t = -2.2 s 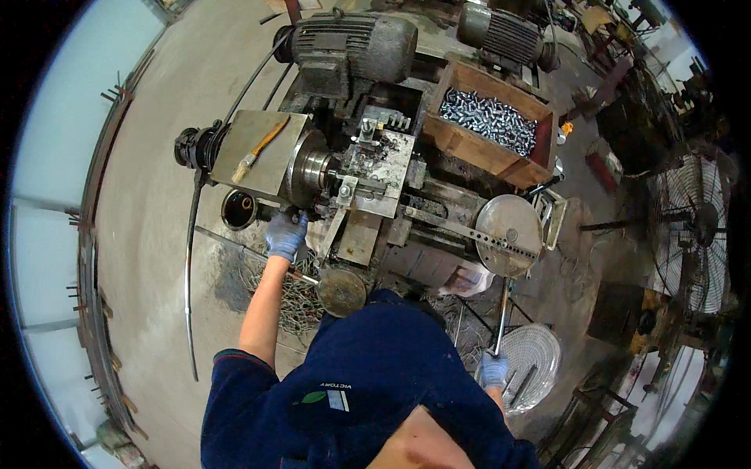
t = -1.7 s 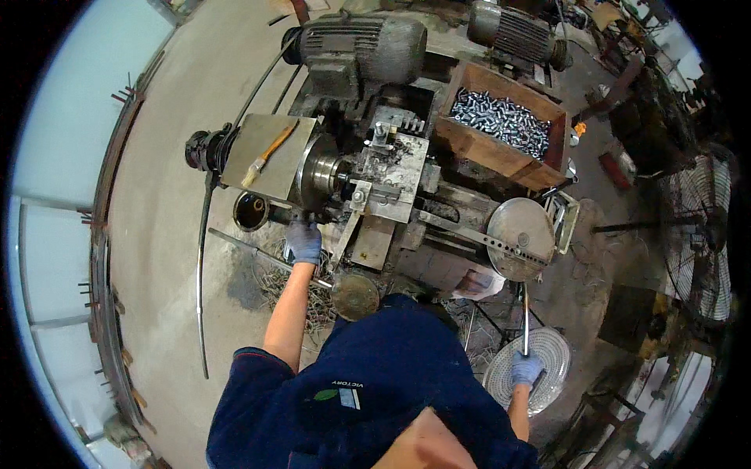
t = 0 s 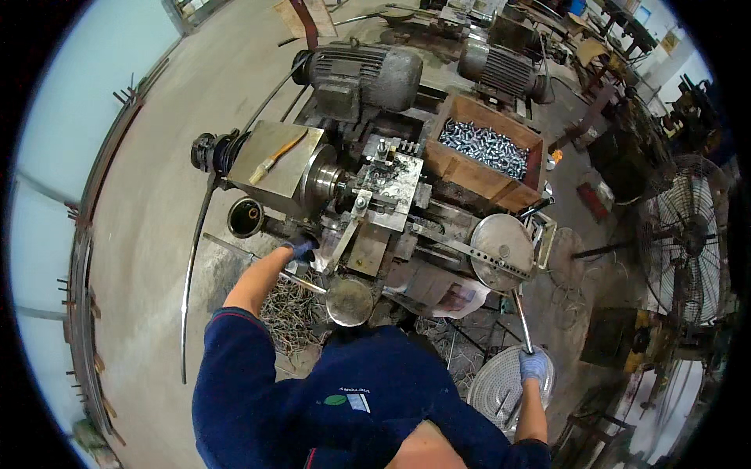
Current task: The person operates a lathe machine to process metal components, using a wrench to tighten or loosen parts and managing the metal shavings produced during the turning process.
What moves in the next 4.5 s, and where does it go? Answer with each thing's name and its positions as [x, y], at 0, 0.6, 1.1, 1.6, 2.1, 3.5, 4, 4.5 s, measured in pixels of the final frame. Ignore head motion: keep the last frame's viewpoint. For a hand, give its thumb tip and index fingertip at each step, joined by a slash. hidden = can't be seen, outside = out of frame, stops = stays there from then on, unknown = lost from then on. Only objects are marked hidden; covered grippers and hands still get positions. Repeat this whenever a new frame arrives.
long steel feed lever on large disc: [522, 325] [523, 326] [521, 338] [520, 322] [524, 324] [509, 349] [488, 359] [479, 362]
steel cross-slide lever with round hub: [256, 257] [256, 257] [256, 257] [256, 257] [256, 257] [253, 270] stops
lathe carriage with tool posts: [391, 190] [393, 189] [368, 187] [379, 190] [388, 190] [377, 195] [368, 201] [366, 206]
left hand: [318, 243]/[318, 247] [305, 234]/[304, 229] [298, 224]/[293, 221] [289, 218]/[289, 217] [293, 219]/[290, 216] [248, 253]/[254, 249] [244, 255]/[250, 253] [244, 256]/[250, 254]
right hand: [523, 349]/[528, 355] [522, 352]/[529, 351] [521, 348]/[526, 357] [523, 350]/[528, 354] [525, 351]/[529, 352] [504, 377]/[515, 385] [470, 391]/[475, 401] [451, 396]/[452, 400]

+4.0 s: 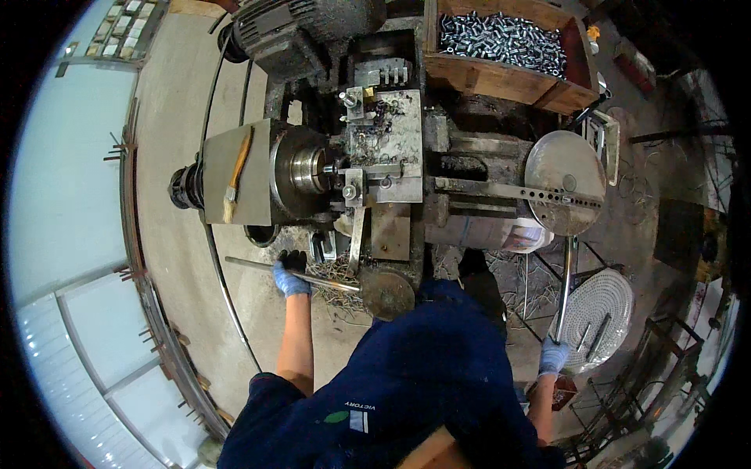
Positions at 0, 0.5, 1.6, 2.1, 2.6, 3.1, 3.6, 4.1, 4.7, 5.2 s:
long steel feed lever on large disc: [564, 293] [555, 295] [549, 290] [553, 289] [557, 282] [559, 279] [551, 288] [580, 288] [580, 287] [592, 281]
lathe carriage with tool posts: [385, 145] [386, 150] [391, 136] [405, 132] [409, 132] [410, 130] [399, 131] [404, 133] stops
right hand: [547, 334]/[553, 343] [529, 340]/[530, 343] [526, 331]/[524, 339] [530, 328]/[529, 332] [534, 323]/[533, 327] [533, 320]/[532, 326] [527, 326]/[526, 328] [573, 321]/[583, 329] [573, 321]/[583, 329] [591, 313]/[599, 316]

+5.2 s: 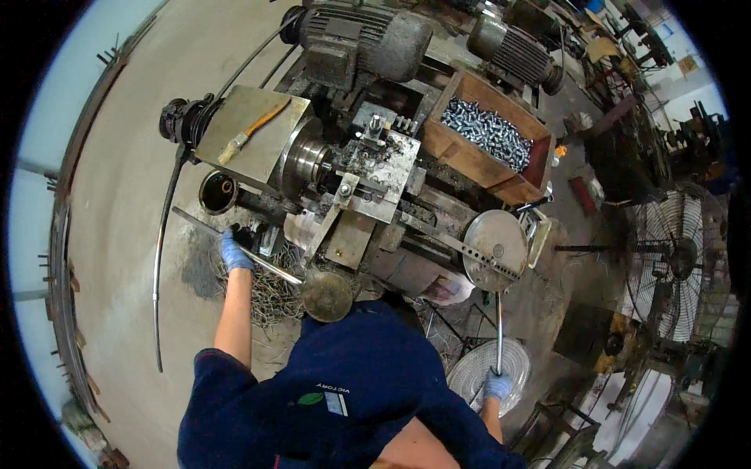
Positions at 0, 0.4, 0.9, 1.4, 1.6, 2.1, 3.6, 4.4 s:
long steel feed lever on large disc: [500, 335] [534, 322] [547, 316] stops
steel cross-slide lever with round hub: [236, 244] [238, 245] [231, 250] [233, 250] [238, 247] [235, 250] [240, 249] [234, 261]
lathe carriage with tool posts: [380, 174] [380, 176] [369, 173] [355, 170] [375, 171] [371, 174] [395, 176] [392, 172]
double-ended ring wrench: [534, 205] [534, 205] [534, 205] [531, 204] [534, 206] [535, 213] [540, 282] [402, 244]
left hand: [230, 226]/[238, 224] [233, 229]/[240, 228] [242, 240]/[249, 240] [262, 244]/[265, 245] [281, 258]/[283, 255] [275, 263]/[279, 264] [275, 244]/[273, 234] [288, 265]/[289, 255]
right hand: [491, 370]/[498, 374] [538, 340]/[545, 342] [539, 327]/[545, 327] [544, 207]/[538, 207] [544, 190]/[534, 190] [563, 204]/[550, 194] [459, 285]/[463, 286] [420, 292]/[448, 281]

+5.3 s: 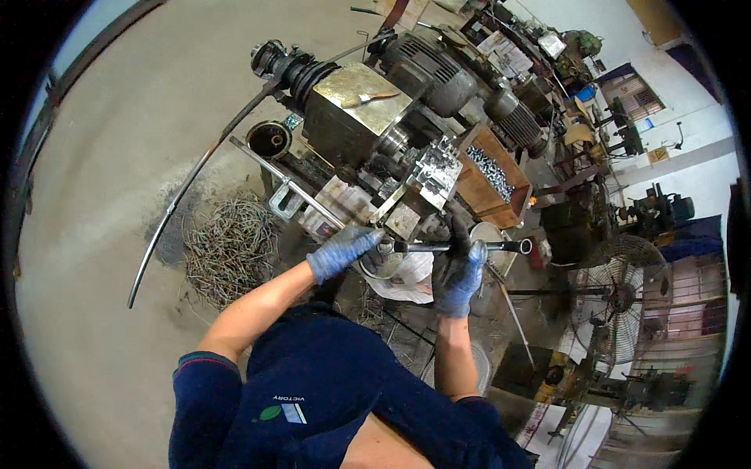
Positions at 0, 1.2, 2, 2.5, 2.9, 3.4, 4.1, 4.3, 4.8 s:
double-ended ring wrench: [455, 247] [465, 213] [459, 215] [456, 221] [459, 221] [459, 223] [460, 223] [458, 224] [469, 227]
left hand: [386, 244]/[387, 246] [347, 207]/[344, 199] [344, 217]/[330, 215] [338, 217]/[326, 216] [345, 214]/[329, 212] [340, 220]/[320, 217] [347, 220]/[331, 221] [341, 222]/[326, 220] [351, 228]/[338, 228]
right hand: [480, 247]/[455, 220] [463, 249]/[478, 253] [461, 260]/[468, 259] [458, 250]/[464, 252] [514, 256]/[506, 248] [513, 253]/[499, 252] [516, 253]/[503, 257] [517, 250]/[502, 247] [533, 248]/[518, 242]

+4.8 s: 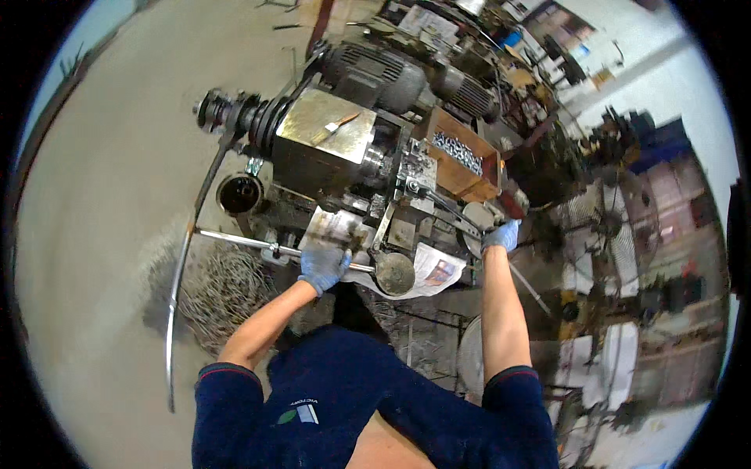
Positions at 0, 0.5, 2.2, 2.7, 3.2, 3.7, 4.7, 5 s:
steel cross-slide lever with round hub: [283, 250] [284, 250] [292, 241] stops
double-ended ring wrench: [458, 213] [455, 206] [420, 139] [488, 156] [468, 162] [477, 166] stops
left hand: [351, 254]/[338, 257] [343, 253]/[329, 259] [328, 239]/[318, 252] [374, 218]/[359, 214] [401, 199]/[383, 188] [389, 196]/[375, 198] [387, 192]/[395, 176] [383, 192]/[390, 178]
right hand: [521, 214]/[506, 212] [512, 197]/[499, 196] [439, 79]/[422, 83] [516, 142]/[503, 141] [489, 159]/[481, 160] [431, 213]/[422, 197] [419, 210]/[411, 198] [426, 213]/[416, 203]

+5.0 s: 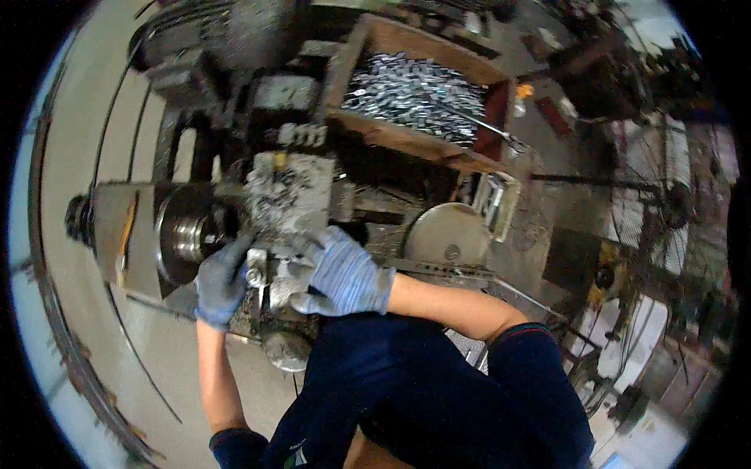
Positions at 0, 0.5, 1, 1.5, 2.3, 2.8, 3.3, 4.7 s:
double-ended ring wrench: [475, 120] [475, 120] [449, 112] [452, 107] [459, 121] stops
orange-handled screwdriver: [523, 91] [523, 91] [523, 91] [523, 91] [523, 91] [526, 93] [542, 84] [315, 361]
left hand: [245, 262]/[251, 235] [259, 274]/[244, 247] [270, 266]/[247, 274] [264, 271]/[254, 261] [255, 287]/[243, 273] [266, 280]/[249, 275] [266, 278]/[245, 273] [272, 252]/[253, 237]
right hand: [299, 304]/[295, 271] [408, 243]/[415, 221] [468, 128]/[486, 122] [464, 122]/[486, 121] [522, 110]/[520, 111] [516, 95]/[518, 94] [538, 92]/[543, 91] [373, 233]/[412, 199]

